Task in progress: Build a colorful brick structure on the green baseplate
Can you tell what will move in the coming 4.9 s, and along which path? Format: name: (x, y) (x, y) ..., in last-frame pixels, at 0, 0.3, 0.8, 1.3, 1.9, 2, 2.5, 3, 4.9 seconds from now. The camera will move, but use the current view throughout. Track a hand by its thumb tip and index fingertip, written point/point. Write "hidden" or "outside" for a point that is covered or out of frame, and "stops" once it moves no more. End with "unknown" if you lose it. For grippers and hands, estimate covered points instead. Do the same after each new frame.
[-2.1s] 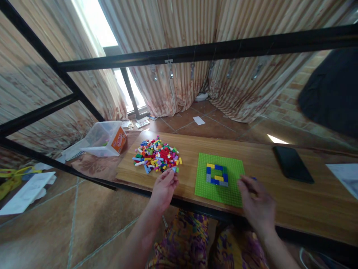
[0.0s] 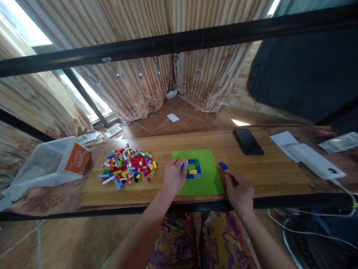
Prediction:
small light blue brick: (186, 164) (185, 165) (194, 164) stops
left hand: (185, 167)/(188, 163) (184, 167)/(187, 163) (192, 166)/(195, 166) (189, 161)/(189, 155) (195, 161)/(191, 156) (195, 161)/(191, 156) (195, 161)/(192, 157) (153, 177)/(156, 172) (129, 180)/(131, 171)

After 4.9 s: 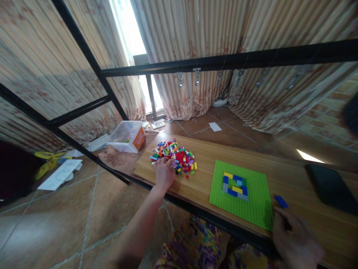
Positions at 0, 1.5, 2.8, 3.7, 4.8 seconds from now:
left hand: (172, 167)/(175, 161) (238, 182)/(238, 183) (241, 183)/(240, 187) (239, 181)/(240, 186) (236, 178)/(237, 182)

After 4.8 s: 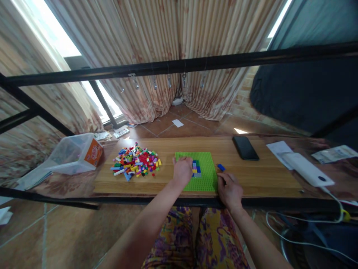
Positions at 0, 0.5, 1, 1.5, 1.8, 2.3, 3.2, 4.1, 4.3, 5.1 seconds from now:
yellow brick: hidden hidden hidden hidden hidden hidden (154, 171) (186, 166) (188, 165) (190, 166)
left hand: (190, 163)/(192, 167) (200, 182)/(196, 168) (203, 180)/(197, 168) (203, 181)/(198, 169) (186, 179)/(183, 165) (125, 171)/(123, 168) (155, 171)/(154, 171) (186, 169)/(187, 167) (189, 168)/(191, 163) (191, 166)/(190, 166)
right hand: (220, 177)/(217, 176) (220, 178)/(218, 176) (221, 179)/(219, 176) (220, 171)/(223, 163) (219, 171)/(222, 166) (219, 171)/(220, 166) (219, 169)/(218, 166) stops

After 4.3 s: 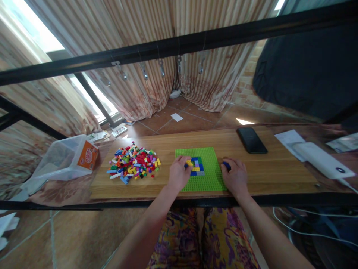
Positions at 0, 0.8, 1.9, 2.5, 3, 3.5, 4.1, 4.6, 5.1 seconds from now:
yellow brick: (190, 164) (191, 164) (191, 164) (170, 171) (192, 166) (193, 166) (193, 165) (192, 166) (191, 167)
left hand: (190, 166)/(192, 160) (192, 164)/(191, 163) (188, 167)/(190, 164) (167, 174)/(171, 171) (189, 167)/(191, 168) (188, 167)/(191, 166) (191, 166)/(191, 169) (189, 166)/(191, 167) (188, 162)/(192, 165)

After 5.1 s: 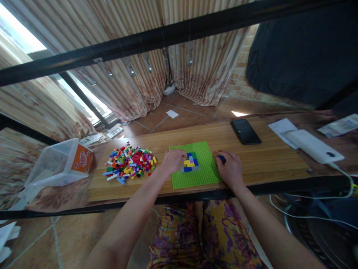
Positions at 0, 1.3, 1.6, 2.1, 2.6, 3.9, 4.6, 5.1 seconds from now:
dark blue brick: (222, 158) (223, 160) (222, 160) (221, 160) (187, 157) (189, 158) stops
left hand: (184, 159)/(188, 161) (177, 169)/(180, 161) (174, 177)/(175, 168) (177, 178)/(177, 171) stops
right hand: (219, 158)/(217, 155) (220, 162)/(218, 156) (220, 162)/(219, 157) (217, 161)/(217, 158) (189, 158)/(184, 158) stops

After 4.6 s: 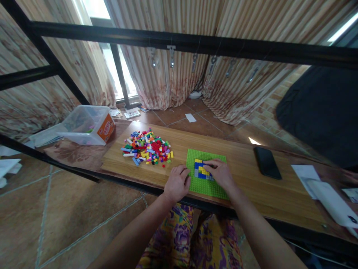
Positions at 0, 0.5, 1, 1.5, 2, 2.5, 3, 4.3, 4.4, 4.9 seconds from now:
left hand: (190, 178)/(192, 172) (190, 178)/(192, 172) (190, 178)/(192, 172) (189, 178)/(192, 172) (189, 178)/(192, 172) (192, 174)/(193, 165) (203, 175)/(202, 165) (205, 181)/(206, 168) stops
right hand: (205, 165)/(202, 163) (205, 165)/(203, 164) (204, 165)/(201, 163) (204, 165)/(202, 165) (203, 166)/(202, 165) (208, 160)/(209, 159) (205, 162)/(208, 161) (210, 183)/(205, 171) stops

